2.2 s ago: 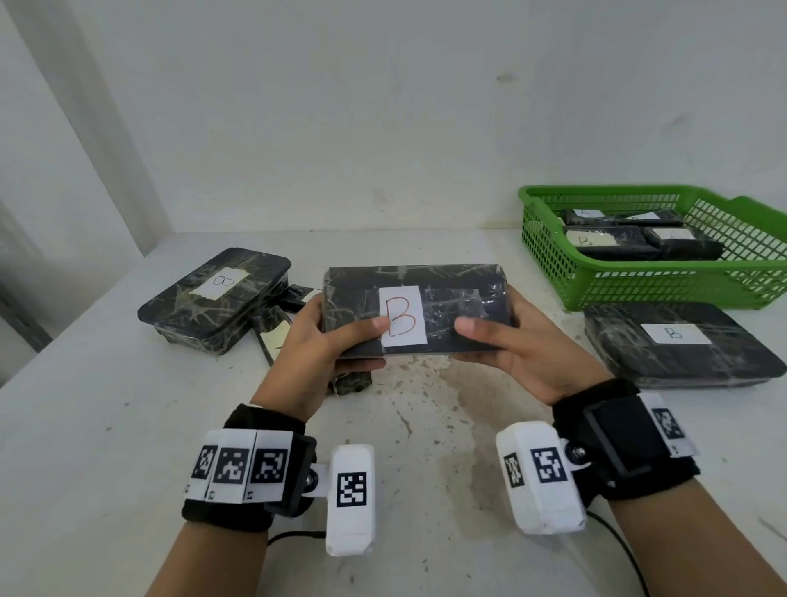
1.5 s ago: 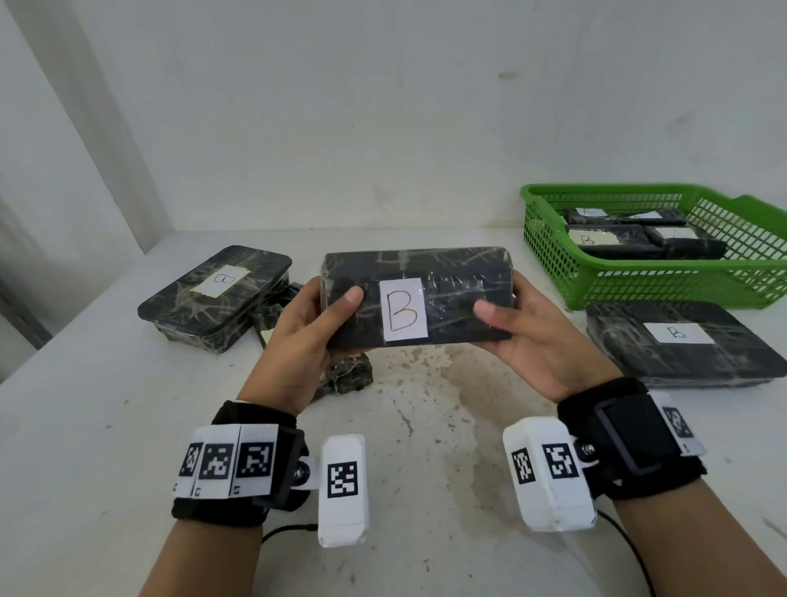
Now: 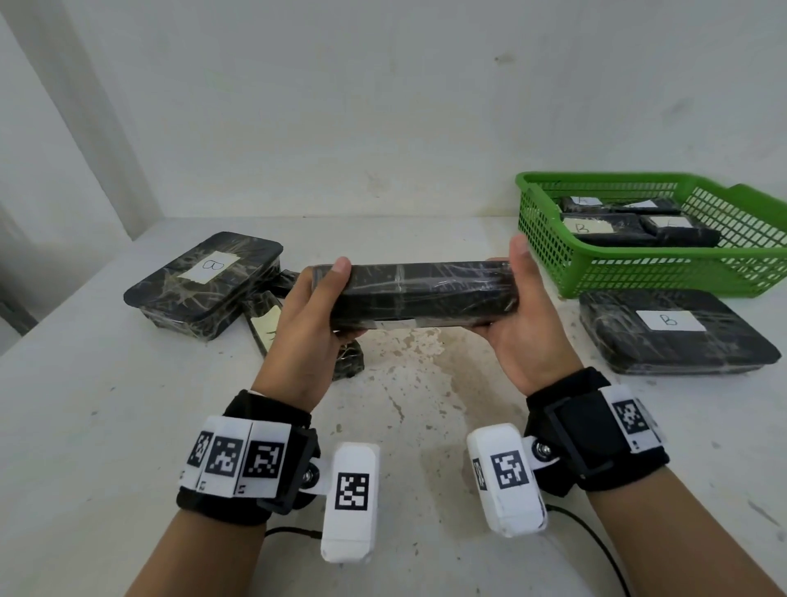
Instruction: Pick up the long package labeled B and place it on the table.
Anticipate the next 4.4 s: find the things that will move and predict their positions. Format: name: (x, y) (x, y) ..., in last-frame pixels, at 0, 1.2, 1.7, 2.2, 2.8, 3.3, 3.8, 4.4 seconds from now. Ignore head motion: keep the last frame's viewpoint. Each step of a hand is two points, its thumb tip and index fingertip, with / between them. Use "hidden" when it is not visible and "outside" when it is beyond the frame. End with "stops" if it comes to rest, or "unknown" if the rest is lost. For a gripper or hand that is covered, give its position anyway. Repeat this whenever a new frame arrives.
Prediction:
long black wrapped package labeled B: (414, 294) (403, 300) (407, 306) (411, 307) (402, 295) (384, 295) (404, 285) (408, 300)
left hand: (345, 259)/(356, 270) (386, 277)/(322, 248) (386, 287)/(356, 285) (399, 285)/(366, 269) (347, 254)/(343, 273) (324, 261)/(321, 251) (333, 254)/(349, 267) (329, 242)/(370, 263)
right hand: (502, 239)/(463, 268) (464, 265)/(452, 279) (436, 278)/(465, 284) (439, 293)/(478, 284) (474, 258)/(474, 272) (478, 256)/(440, 270) (476, 264)/(469, 246) (480, 239)/(458, 264)

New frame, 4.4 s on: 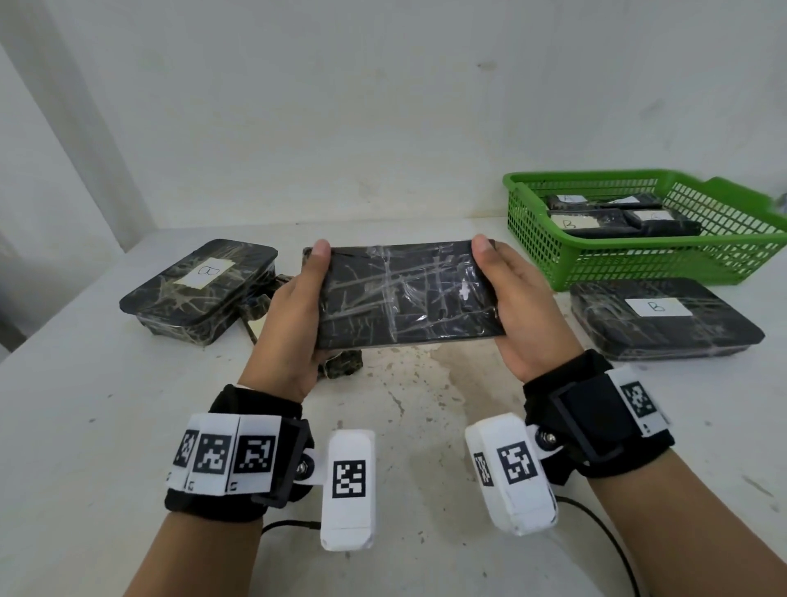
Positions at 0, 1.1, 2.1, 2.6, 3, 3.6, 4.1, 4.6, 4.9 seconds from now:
long black wrapped package labeled B: (403, 293) (401, 279) (400, 257) (396, 270) (399, 275) (400, 276) (399, 277) (408, 283) (405, 286)
left hand: (324, 238)/(365, 259) (355, 274)/(360, 267) (340, 271)/(355, 258) (354, 272)/(348, 259) (360, 276)/(349, 254) (354, 256)/(352, 245) (330, 257)/(341, 266) (359, 251)/(360, 261) (372, 276)/(334, 254)
right hand: (471, 231)/(450, 258) (447, 276)/(452, 252) (465, 274)/(470, 220) (434, 276)/(460, 227) (428, 271)/(467, 233) (481, 235)/(467, 248) (485, 231)/(455, 247) (475, 237)/(462, 250) (449, 254)/(460, 257)

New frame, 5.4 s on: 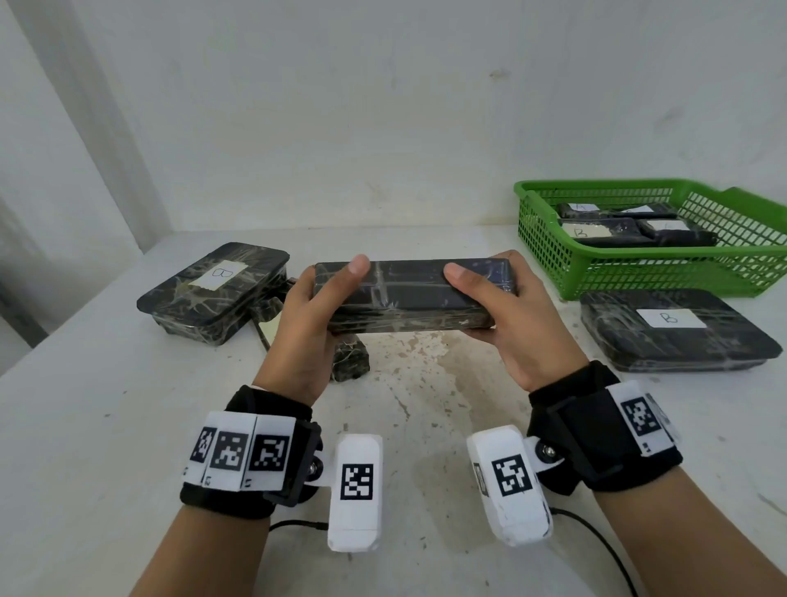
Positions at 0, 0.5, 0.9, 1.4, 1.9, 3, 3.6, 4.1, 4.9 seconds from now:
long black wrapped package labeled B: (413, 294) (416, 297) (418, 300) (405, 294) (397, 262) (437, 279) (437, 289) (427, 290) (424, 284)
left hand: (379, 254)/(337, 262) (393, 268)/(335, 251) (384, 257)/(350, 262) (356, 260)/(349, 267) (330, 247)/(357, 254) (392, 284)/(401, 259) (407, 283)/(407, 263) (403, 291)/(398, 263) (408, 304)/(400, 273)
right hand: (450, 269)/(476, 274) (436, 280)/(477, 275) (445, 272)/(479, 276) (504, 235)/(460, 264) (503, 238)/(455, 234) (479, 252)/(443, 248) (464, 262)/(453, 262) (432, 284)/(438, 261) (440, 290)/(447, 275)

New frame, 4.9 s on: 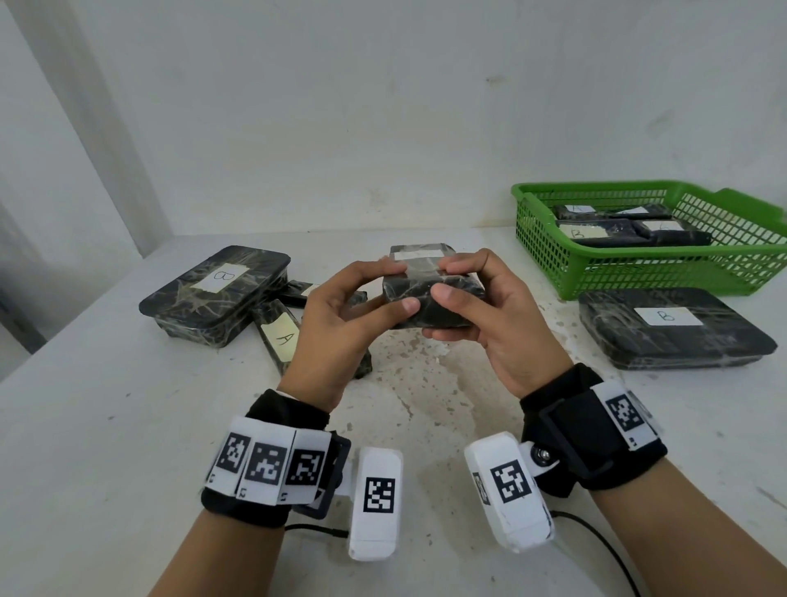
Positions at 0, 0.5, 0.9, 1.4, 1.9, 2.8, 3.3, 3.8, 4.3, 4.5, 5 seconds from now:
long black wrapped package labeled B: (427, 283) (418, 274) (427, 266) (417, 269) (427, 275) (429, 289) (427, 288) (436, 290) (428, 278) (438, 274) (405, 269)
left hand: (410, 303)/(402, 273) (390, 291)/(373, 259) (411, 313)/(378, 248) (371, 263)/(388, 253) (400, 289)/(394, 251) (405, 279)/(405, 266) (389, 277)/(401, 265) (412, 297)/(409, 265) (405, 295)/(401, 259) (430, 314)/(409, 256) (348, 249)/(362, 248)
right hand: (442, 289)/(449, 274) (451, 259)/(444, 232) (441, 296)/(473, 233) (441, 314)/(450, 251) (467, 248)/(443, 250) (458, 258)/(444, 267) (431, 285)/(437, 263) (449, 266)/(446, 265) (432, 274)/(441, 249) (458, 258)/(447, 247) (465, 283)/(467, 252)

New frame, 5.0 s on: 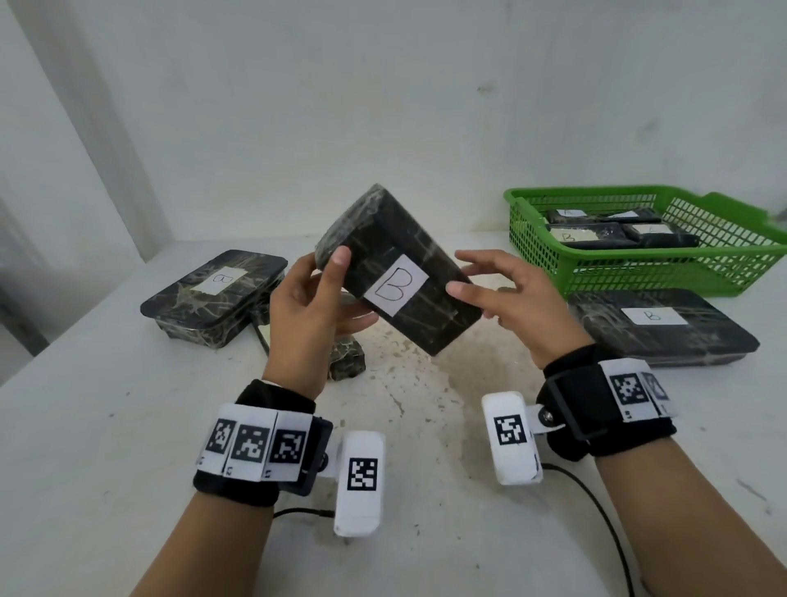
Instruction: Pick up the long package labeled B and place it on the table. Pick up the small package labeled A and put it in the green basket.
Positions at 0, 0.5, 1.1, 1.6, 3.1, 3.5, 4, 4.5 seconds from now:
long black wrapped package labeled B: (398, 271) (457, 286) (752, 307) (733, 340) (731, 301) stops
small black wrapped package labeled A: (346, 357) (346, 357) (346, 357) (346, 357) hidden (307, 349) (325, 298) (316, 292)
left hand: (339, 250)/(353, 250) (400, 242)/(427, 265) (609, 340)/(619, 352) (575, 356)/(590, 363) (331, 326)/(339, 333) (231, 316)/(233, 324) (320, 302)/(313, 305) (317, 302)/(322, 301)
right hand: (453, 283)/(455, 254) (551, 294)/(535, 272) outside outside (446, 346)/(452, 352) (321, 340)/(360, 345) (354, 309)/(362, 314) (355, 283)/(362, 287)

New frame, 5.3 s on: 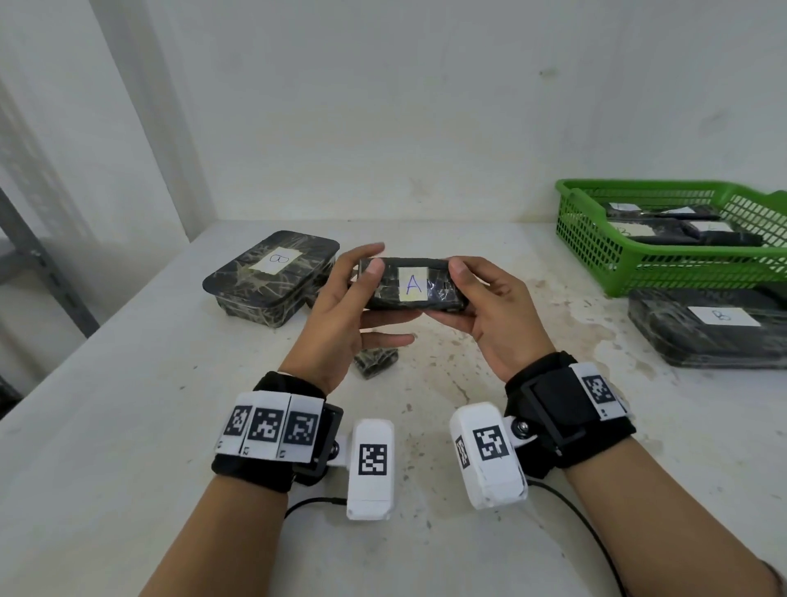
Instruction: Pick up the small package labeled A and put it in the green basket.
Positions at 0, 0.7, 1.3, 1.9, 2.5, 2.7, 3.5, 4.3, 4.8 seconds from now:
small black wrapped package labeled A: (413, 283) (412, 302) (413, 284) (407, 275) (405, 285) (410, 293) (409, 285) stops
left hand: (378, 263)/(394, 253) (392, 276)/(394, 284) (390, 282)/(395, 267) (390, 287)/(391, 262) (384, 288)/(384, 268) (392, 284)/(388, 280) (373, 256)/(379, 237) (365, 274)/(379, 269) (372, 283)/(374, 264)
right hand: (454, 262)/(436, 265) (428, 275)/(443, 295) (445, 269)/(434, 263) (436, 280)/(430, 246) (422, 285)/(424, 263) (423, 289)/(429, 272) (454, 260)/(438, 248) (451, 260)/(432, 251) (442, 264)/(424, 263)

